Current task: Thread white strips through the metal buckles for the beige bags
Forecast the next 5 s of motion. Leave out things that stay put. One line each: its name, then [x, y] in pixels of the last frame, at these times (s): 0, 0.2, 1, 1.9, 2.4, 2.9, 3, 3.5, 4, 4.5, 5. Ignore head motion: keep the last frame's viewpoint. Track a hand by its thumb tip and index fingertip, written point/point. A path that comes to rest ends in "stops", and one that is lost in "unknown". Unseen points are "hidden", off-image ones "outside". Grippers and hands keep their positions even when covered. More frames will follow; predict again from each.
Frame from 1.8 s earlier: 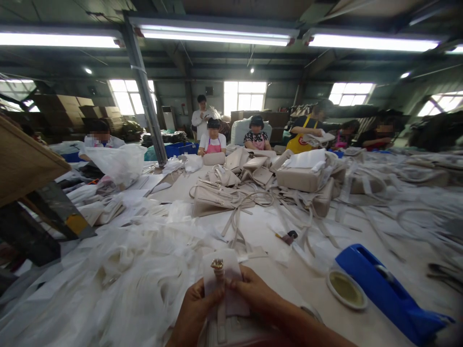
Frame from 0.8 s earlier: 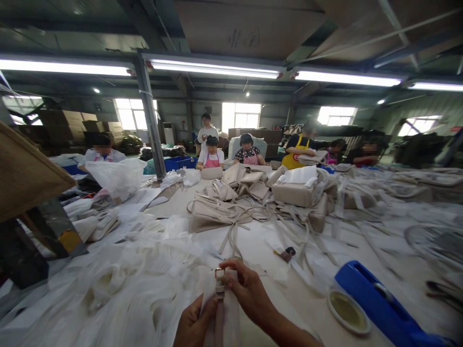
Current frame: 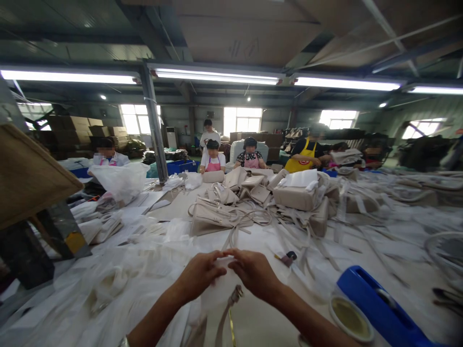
beige bag with buckled strap: [239, 328] [239, 328] [232, 338] [236, 334] [235, 343] [243, 341] [242, 341] [237, 332] [234, 324] [233, 326] [236, 322]
white wrapping strip: [225, 261] [236, 260] [223, 310] [216, 297] [198, 307] [202, 309] [203, 310] [212, 298] [216, 293] [218, 295] [221, 287]
left hand: [224, 270]/[226, 262] [210, 274]/[214, 280] [219, 306]/[218, 290] [217, 293]/[223, 296] [215, 283]/[225, 293] unknown
right hand: [234, 266]/[226, 260] [250, 259]/[249, 261] [234, 324]/[216, 300] [231, 282]/[231, 285] [231, 291]/[229, 293] [222, 280]/[222, 281] [221, 278]/[221, 280] [233, 280]/[232, 281] [228, 277]/[228, 275] [228, 277]/[228, 269] [232, 293]/[227, 264]

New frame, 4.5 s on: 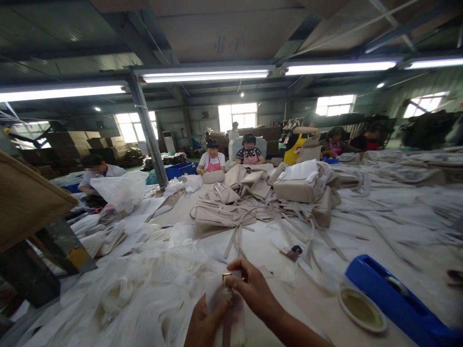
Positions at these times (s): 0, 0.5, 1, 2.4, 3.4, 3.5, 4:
beige bag with buckled strap: [237, 330] [240, 326] [242, 327] [243, 328] [244, 327] [247, 330] [253, 329]
white wrapping strip: [221, 299] [223, 291] [225, 299] [227, 297] [227, 293] [228, 291] [230, 288]
left hand: [229, 296]/[230, 286] [231, 290]/[235, 284] [231, 294]/[233, 287] [229, 292]/[232, 283] [232, 287]/[233, 280] [239, 292]/[235, 282] [238, 287]/[239, 290]
right hand: [230, 280]/[230, 271] [234, 295]/[228, 266] [232, 275]/[231, 274] [231, 276]/[233, 274] [232, 277]/[240, 279] [233, 277]/[242, 280] [241, 282]/[246, 287]

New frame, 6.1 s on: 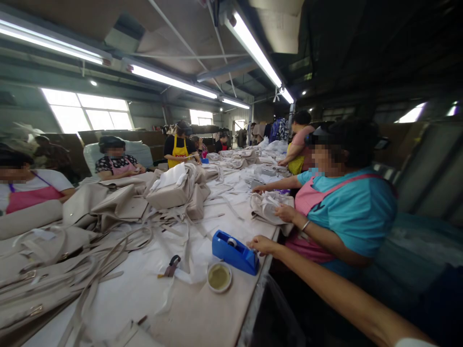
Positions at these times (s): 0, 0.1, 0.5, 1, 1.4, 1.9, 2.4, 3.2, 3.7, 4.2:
right hand: [246, 244]/[252, 249] [244, 246]/[251, 251] [255, 245]/[257, 249] [228, 282]/[232, 289] outside outside outside outside outside outside

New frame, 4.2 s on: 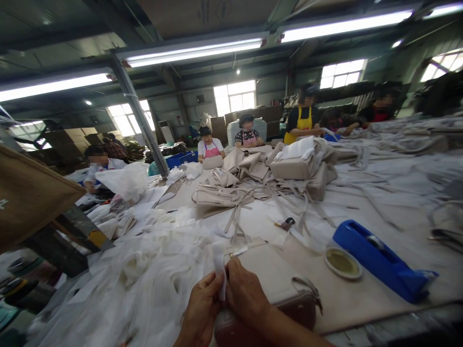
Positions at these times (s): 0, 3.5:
white wrapping strip: [221, 275] [234, 273]
left hand: [225, 273]/[229, 268] [237, 276]/[236, 282]
right hand: [229, 279]/[225, 275] [364, 284]/[364, 293]

